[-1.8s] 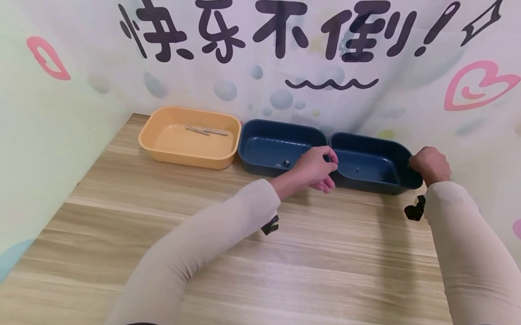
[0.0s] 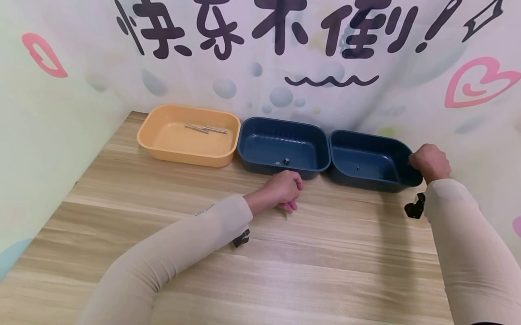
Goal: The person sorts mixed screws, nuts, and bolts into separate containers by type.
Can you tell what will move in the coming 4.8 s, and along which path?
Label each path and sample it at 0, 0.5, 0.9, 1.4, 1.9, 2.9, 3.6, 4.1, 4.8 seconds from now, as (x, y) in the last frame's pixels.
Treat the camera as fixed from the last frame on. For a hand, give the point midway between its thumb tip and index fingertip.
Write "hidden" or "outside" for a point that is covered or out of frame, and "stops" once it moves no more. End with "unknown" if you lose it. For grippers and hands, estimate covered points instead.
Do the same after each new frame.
small silver screw: hidden hidden hidden hidden hidden (292, 198) (308, 189) (323, 181) (335, 173)
left hand: (296, 192) (291, 193) (290, 195) (291, 198) (291, 199) (292, 200) (307, 189) (323, 182) (334, 173)

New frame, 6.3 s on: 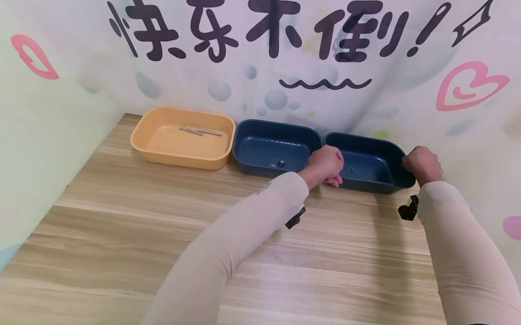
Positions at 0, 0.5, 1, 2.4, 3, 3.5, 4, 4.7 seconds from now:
left hand: (340, 166) (341, 167) (338, 169) (307, 188) (287, 193) (281, 196) (280, 196) (287, 194)

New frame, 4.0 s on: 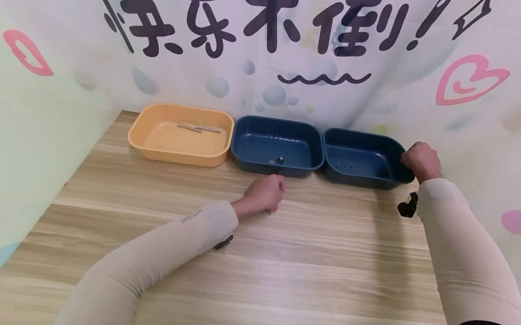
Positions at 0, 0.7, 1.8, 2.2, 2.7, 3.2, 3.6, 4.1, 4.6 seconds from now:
small silver screw: (282, 191) (287, 189) (327, 170) (333, 161) (331, 155) (337, 155) (344, 155) hidden hidden
left hand: (280, 193) (286, 191) (324, 173) (329, 165) (328, 158) (334, 157) (341, 157) (340, 157) (334, 157)

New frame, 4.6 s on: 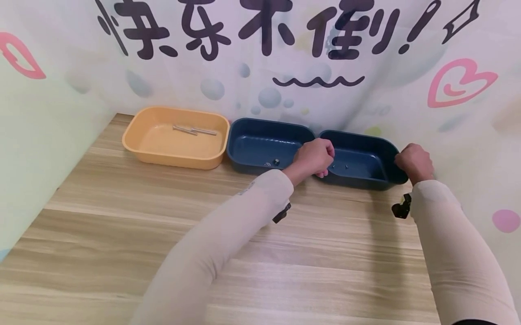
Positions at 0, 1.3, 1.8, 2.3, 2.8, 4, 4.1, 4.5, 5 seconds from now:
small silver screw: hidden (272, 194) (271, 194) (271, 195) (271, 195) (291, 189) (294, 189) (309, 182) (326, 172)
left hand: (329, 159) (300, 173) (284, 182) (270, 193) (268, 195) (285, 193) (289, 193) (302, 186) (318, 177)

